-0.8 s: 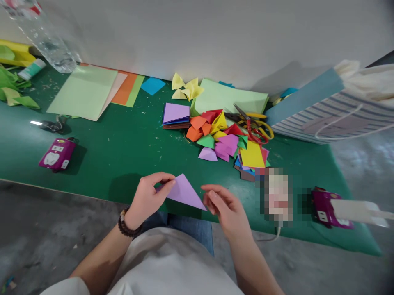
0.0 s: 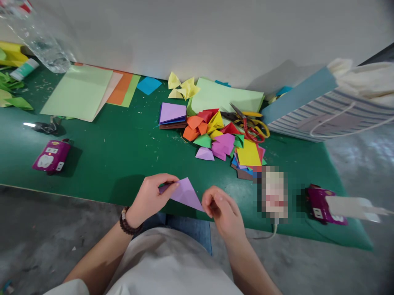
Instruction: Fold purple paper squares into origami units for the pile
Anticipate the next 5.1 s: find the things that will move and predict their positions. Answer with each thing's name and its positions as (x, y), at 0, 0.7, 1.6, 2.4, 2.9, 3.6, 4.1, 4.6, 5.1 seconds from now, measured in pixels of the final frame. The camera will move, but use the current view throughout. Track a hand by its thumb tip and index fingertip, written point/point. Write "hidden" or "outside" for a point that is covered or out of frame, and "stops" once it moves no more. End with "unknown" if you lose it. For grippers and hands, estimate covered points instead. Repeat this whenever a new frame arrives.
light purple origami paper: (185, 194) (190, 194) (189, 192) (188, 188) (180, 179) stops
left hand: (177, 184)/(180, 185) (186, 186)/(196, 188) (188, 201)/(185, 190) (190, 215)/(180, 194) (183, 209)/(181, 193) (178, 199)/(179, 189) stops
right hand: (213, 192)/(207, 208) (205, 190)/(199, 184) (195, 188)/(192, 181) (204, 195)/(194, 193) (200, 184)/(194, 172) (205, 171)/(201, 164) (208, 169)/(205, 162) (205, 169)/(204, 168) (220, 174)/(204, 169)

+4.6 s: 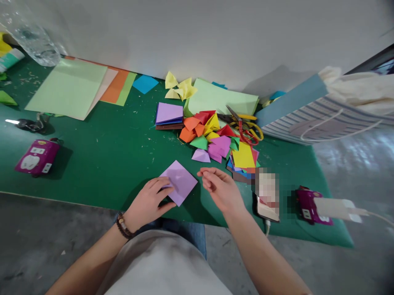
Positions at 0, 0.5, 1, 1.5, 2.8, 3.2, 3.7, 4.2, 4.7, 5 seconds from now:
left hand: (174, 204)/(176, 191) (174, 203)/(175, 191) (174, 202)/(176, 191) (173, 203)/(176, 191) (193, 186)/(193, 181) (189, 188)/(192, 179) (175, 187)/(182, 171) (172, 193)/(178, 187) (181, 211)/(183, 203) (173, 199)/(172, 194)
right hand: (202, 172)/(201, 171) (217, 179)/(201, 173) (204, 181)/(201, 175) (201, 177)/(201, 179) (204, 188)/(192, 184) (204, 187)/(192, 184) (204, 183)/(198, 173) (195, 183)/(189, 178) (182, 170)/(184, 171) (177, 169)/(179, 169)

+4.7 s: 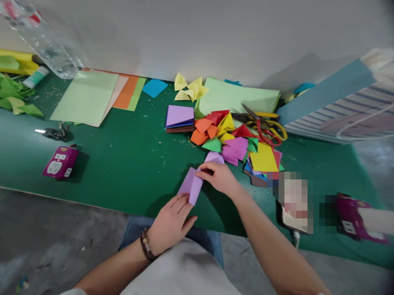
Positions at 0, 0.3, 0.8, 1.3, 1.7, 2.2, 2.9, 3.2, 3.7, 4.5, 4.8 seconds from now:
left hand: (194, 216)/(196, 208) (186, 204)/(184, 199) (184, 200)/(190, 192) (184, 199)/(189, 192) (180, 199)/(186, 194) (188, 201)/(189, 192) (189, 203)/(191, 192) (188, 204)/(191, 192) (188, 205)/(191, 193) (187, 203)/(189, 193) (184, 203)/(191, 192)
right hand: (194, 173)/(196, 174) (188, 172)/(191, 172) (190, 170)/(195, 171) (190, 170)/(195, 171) (190, 171)/(194, 168) (196, 169)/(192, 163) (193, 168)/(191, 165) (195, 167)/(191, 165) (194, 167)/(191, 165) (192, 167)/(192, 163) (196, 165)/(192, 164)

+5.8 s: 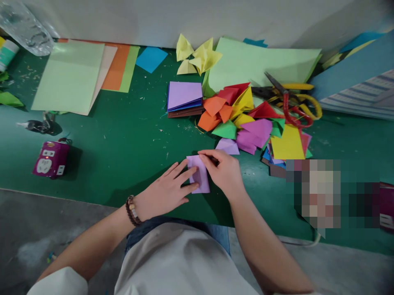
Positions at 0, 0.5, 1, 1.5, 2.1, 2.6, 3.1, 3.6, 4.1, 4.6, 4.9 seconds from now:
right hand: (202, 156)/(198, 154) (201, 156)/(198, 154) (201, 155)/(198, 155) (201, 156)/(198, 154) (201, 156)/(198, 154) (212, 166)/(209, 158) (208, 177)/(209, 176) (210, 169)/(211, 169) (209, 167)/(209, 165) (208, 157)/(208, 158) (208, 153)/(205, 151)

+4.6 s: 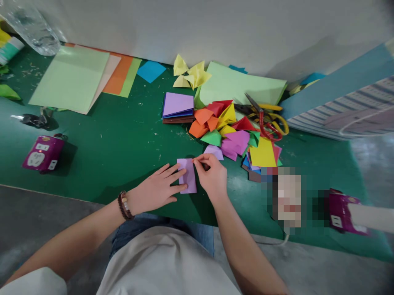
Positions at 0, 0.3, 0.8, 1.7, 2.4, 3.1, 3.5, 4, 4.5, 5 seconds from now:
left hand: (175, 201)/(187, 188) (175, 201)/(186, 188) (176, 200)/(188, 189) (178, 200)/(190, 179) (180, 192)/(188, 181) (179, 193)/(186, 181) (181, 194)/(187, 180) (183, 196)/(188, 178) (181, 194)/(189, 183) (180, 195)/(188, 184)
right hand: (197, 161)/(196, 162) (197, 157)/(195, 155) (194, 170)/(192, 173) (198, 195)/(196, 186) (193, 196)/(185, 192) (192, 195)/(184, 191) (194, 193)/(197, 187) (193, 195)/(194, 187) (193, 194)/(189, 192) (194, 194)/(188, 192)

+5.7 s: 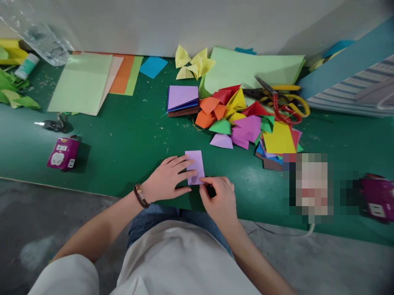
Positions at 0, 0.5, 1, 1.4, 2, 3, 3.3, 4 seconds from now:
left hand: (191, 189)/(198, 174) (191, 179)/(197, 175) (191, 178)/(196, 175) (191, 180)/(195, 175) (191, 179)/(197, 174) (190, 179)/(197, 174) (190, 179)/(196, 174) (187, 179)/(194, 172)
right hand: (204, 185)/(200, 182) (203, 184)/(201, 181) (202, 164)/(203, 168) (204, 176)/(204, 180) (204, 160)/(202, 161) (203, 167)/(202, 168) (202, 158)/(201, 161) (200, 158)/(205, 157)

